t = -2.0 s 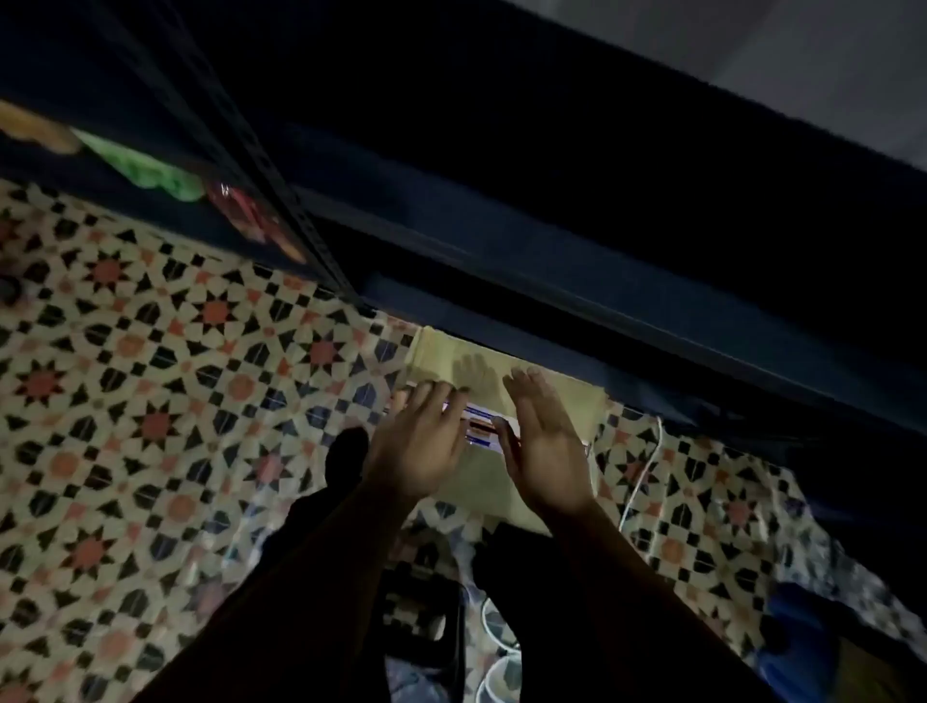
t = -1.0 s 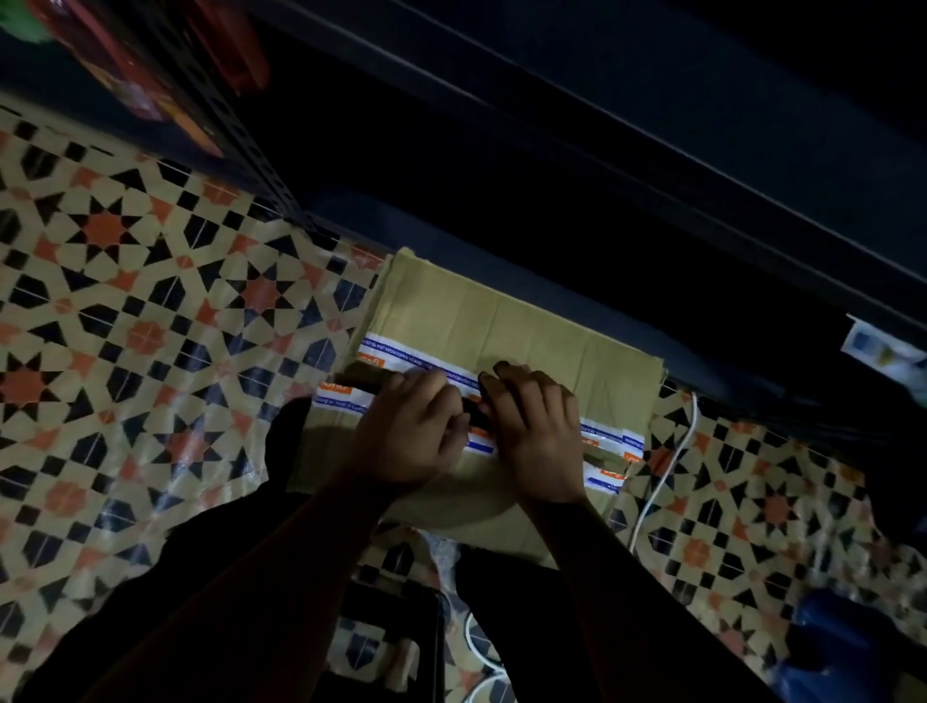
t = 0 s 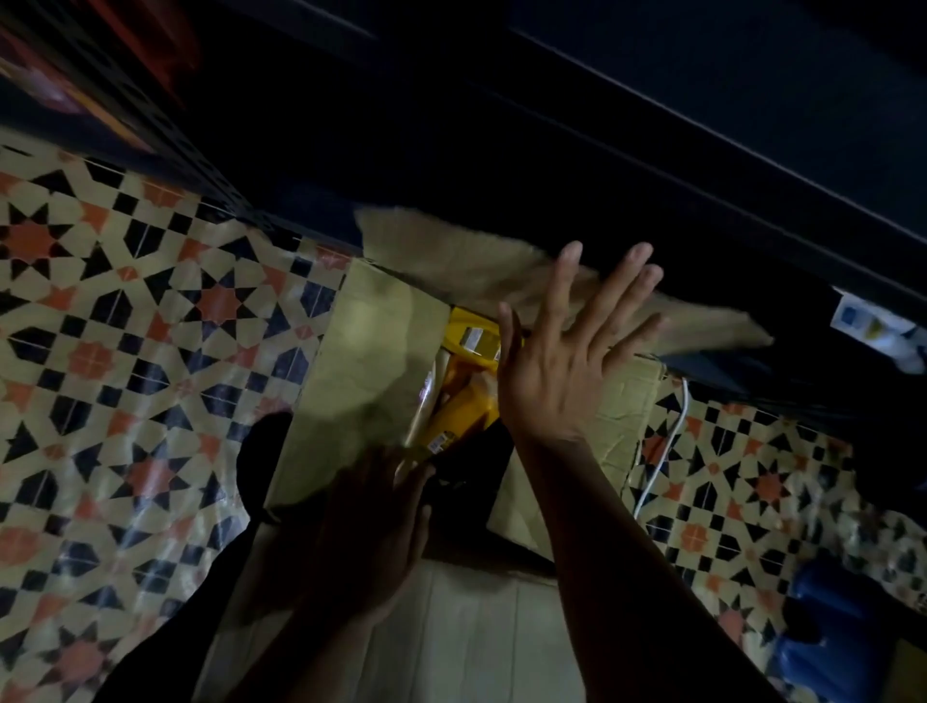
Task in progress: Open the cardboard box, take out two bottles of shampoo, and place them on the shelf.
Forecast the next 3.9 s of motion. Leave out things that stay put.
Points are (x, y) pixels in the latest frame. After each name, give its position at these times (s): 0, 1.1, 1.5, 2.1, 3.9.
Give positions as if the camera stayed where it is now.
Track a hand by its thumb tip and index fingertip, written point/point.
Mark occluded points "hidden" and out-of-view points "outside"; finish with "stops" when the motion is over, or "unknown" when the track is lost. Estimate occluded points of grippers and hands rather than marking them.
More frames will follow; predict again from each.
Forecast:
cardboard box: (471, 428) (497, 410) (495, 424) (577, 427) (577, 427)
gold Sunsilk bottle: (427, 394) (427, 394) (427, 394) (427, 394) (428, 476)
yellow Sunsilk bottle: (458, 416) (458, 416) (458, 416) (458, 416) (486, 428)
left hand: (422, 505)/(416, 462) (383, 402)/(334, 342) (346, 406)/(301, 318) (415, 424)/(411, 355) (453, 432)/(422, 348)
right hand: (512, 303)/(593, 252) (501, 447)/(580, 388) (530, 432)/(608, 378) (475, 422)/(523, 380) (457, 383)/(515, 361)

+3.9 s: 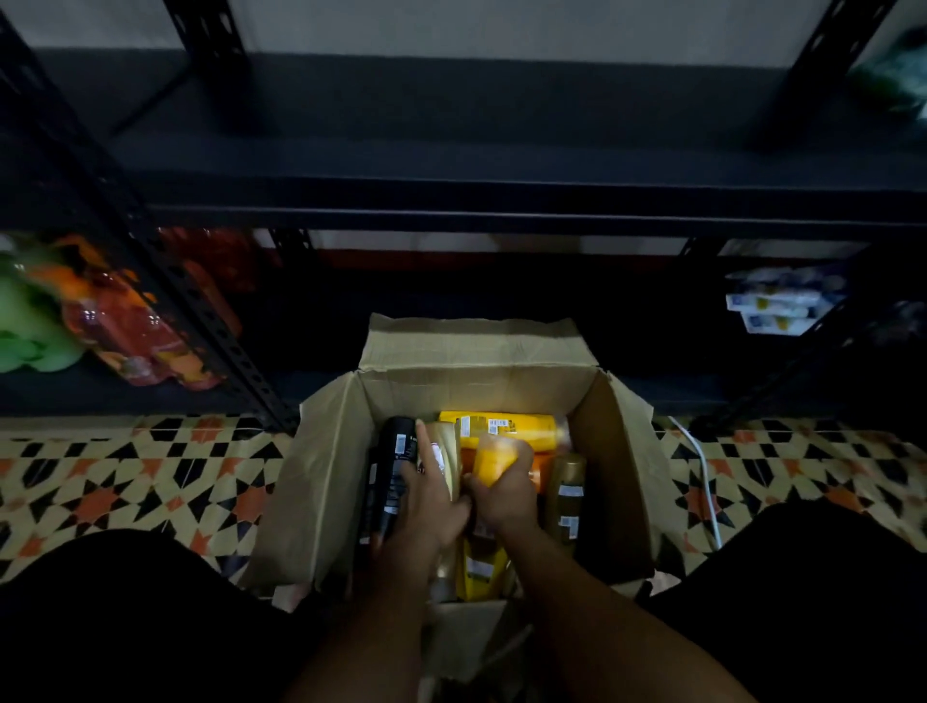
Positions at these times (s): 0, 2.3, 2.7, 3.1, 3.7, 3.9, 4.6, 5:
gold Sunsilk bottle: (445, 486) outside outside outside outside outside outside outside
yellow Sunsilk bottle: (494, 471) outside outside outside outside outside outside outside
left hand: (471, 494)/(418, 419) (448, 5)/outside (431, 18)/outside (442, 26)/outside outside (448, 16)/outside (440, 28)/outside (440, 29)/outside
right hand: (467, 473)/(513, 445) outside outside outside outside outside outside (538, 39)/(506, 6)

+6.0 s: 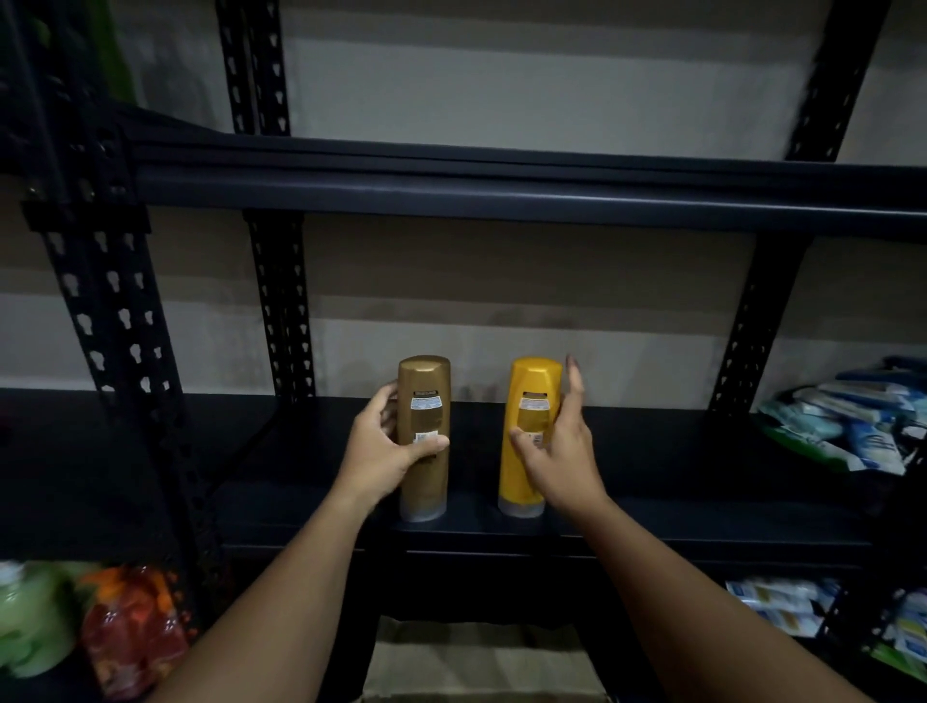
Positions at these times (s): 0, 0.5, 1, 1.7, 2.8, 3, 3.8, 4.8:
gold Sunsilk bottle: (424, 436) (426, 437) (433, 437) (436, 434) (346, 413) (336, 406) (327, 393) (324, 393)
yellow Sunsilk bottle: (530, 436) (526, 440) (522, 441) (523, 439) (440, 415) (426, 407) (414, 395) (413, 395)
left hand: (446, 449)/(416, 390) (461, 462)/(417, 385) (471, 444)/(417, 369) (474, 455)/(390, 360) (370, 461)/(314, 397) (357, 456)/(307, 391) (355, 446)/(292, 386) (346, 439)/(290, 388)
right hand: (511, 428)/(573, 354) (505, 444)/(555, 375) (491, 450)/(566, 368) (489, 469)/(564, 378) (414, 476)/(462, 413) (400, 466)/(446, 408) (383, 457)/(435, 399) (392, 456)/(438, 394)

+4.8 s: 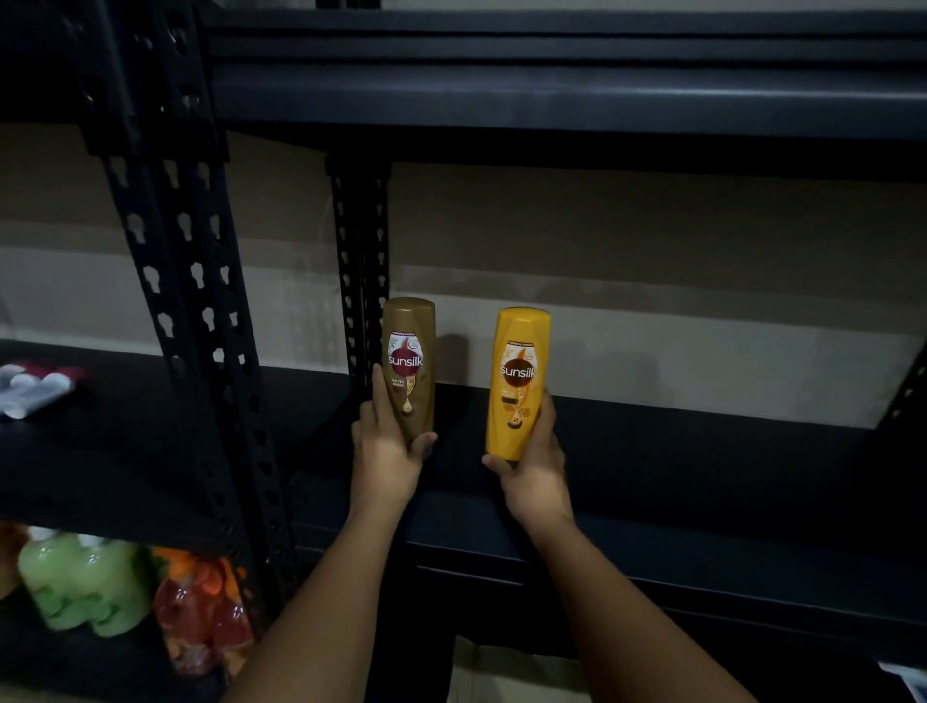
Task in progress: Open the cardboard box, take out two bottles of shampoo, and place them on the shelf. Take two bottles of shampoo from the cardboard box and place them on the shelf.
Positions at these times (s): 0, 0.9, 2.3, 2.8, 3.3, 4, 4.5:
left hand: (434, 434)/(373, 370) (428, 434)/(376, 370) (426, 432)/(369, 369) (473, 529)/(446, 499) outside outside outside
right hand: (488, 459)/(547, 388) (491, 460)/(552, 389) (494, 459)/(552, 389) (543, 518)/(595, 456) outside outside outside

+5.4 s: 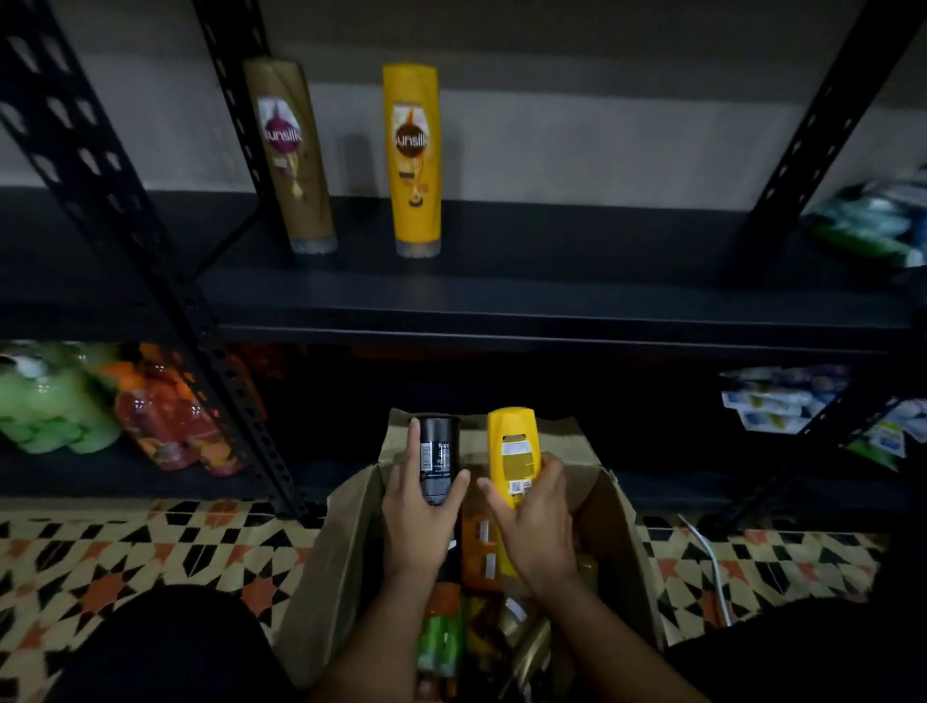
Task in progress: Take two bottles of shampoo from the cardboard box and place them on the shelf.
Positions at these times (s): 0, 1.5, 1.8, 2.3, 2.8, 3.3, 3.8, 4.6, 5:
yellow Sunsilk bottle: (516, 481) (576, 169) (575, 170) (580, 174) (584, 176) (585, 176) (594, 177) (617, 176) (618, 175)
black Safi Shayla bottle with orange cap: (439, 493) (491, 186) (490, 184) (488, 200) (495, 198) (498, 199) (502, 200) (481, 197) (471, 198)
left hand: (467, 472)/(410, 419) (526, 165)/(457, 66) (527, 166)/(437, 71) (514, 226)/(466, 158) (540, 220)/(471, 137) (545, 205)/(481, 141) (544, 210)/(493, 149) (462, 180)/(502, 155) (442, 242)/(448, 162)
right hand: (482, 482)/(528, 463) (524, 183)/(593, 166) (516, 202)/(598, 154) (545, 234)/(594, 158) (542, 233)/(605, 149) (534, 229)/(626, 128) (541, 234)/(621, 144) (558, 235)/(646, 143) (561, 234)/(653, 143)

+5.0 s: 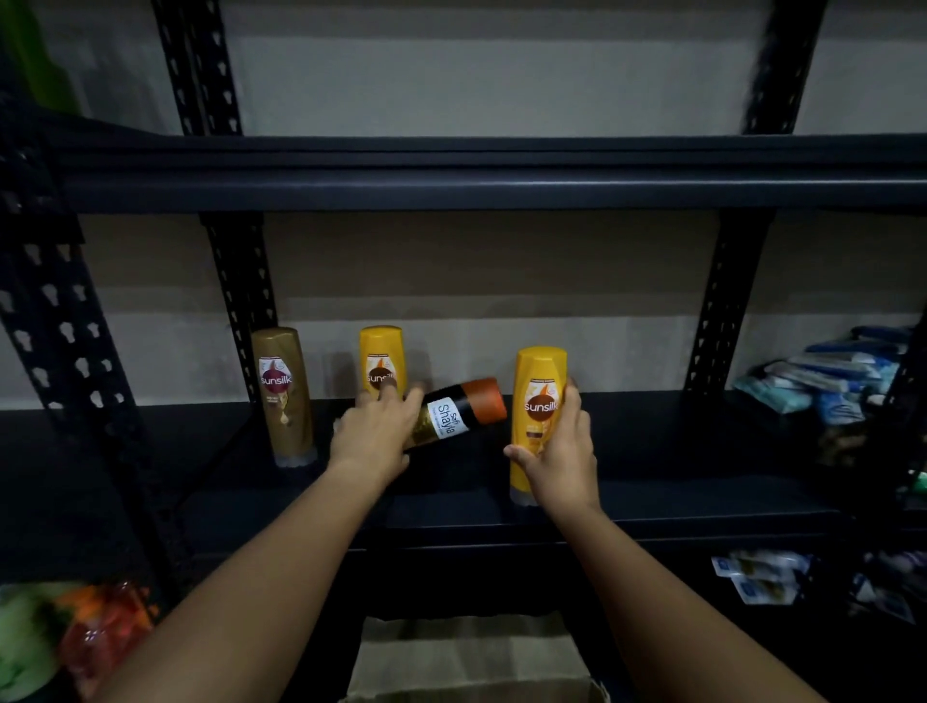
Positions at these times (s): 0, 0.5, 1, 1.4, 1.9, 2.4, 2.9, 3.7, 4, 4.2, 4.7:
yellow Sunsilk bottle: (537, 425) (537, 425) (530, 423) (474, 424) (465, 424) (463, 422) (445, 403) (434, 392) stops
black Safi Shayla bottle with orange cap: (432, 417) (424, 421) (407, 419) (348, 420) (325, 421) stops
left hand: (407, 460)/(410, 394) (463, 450)/(393, 407) (446, 473)/(388, 434) (388, 475)/(328, 436) (361, 473)/(299, 429) (423, 507)/(419, 474) (424, 518)/(421, 469) stops
right hand: (508, 450)/(570, 377) (508, 447)/(571, 377) (501, 479)/(541, 435) (446, 483)/(486, 438) (436, 485)/(476, 438) (444, 494)/(469, 440) (428, 471)/(452, 430) (421, 455)/(443, 420) stops

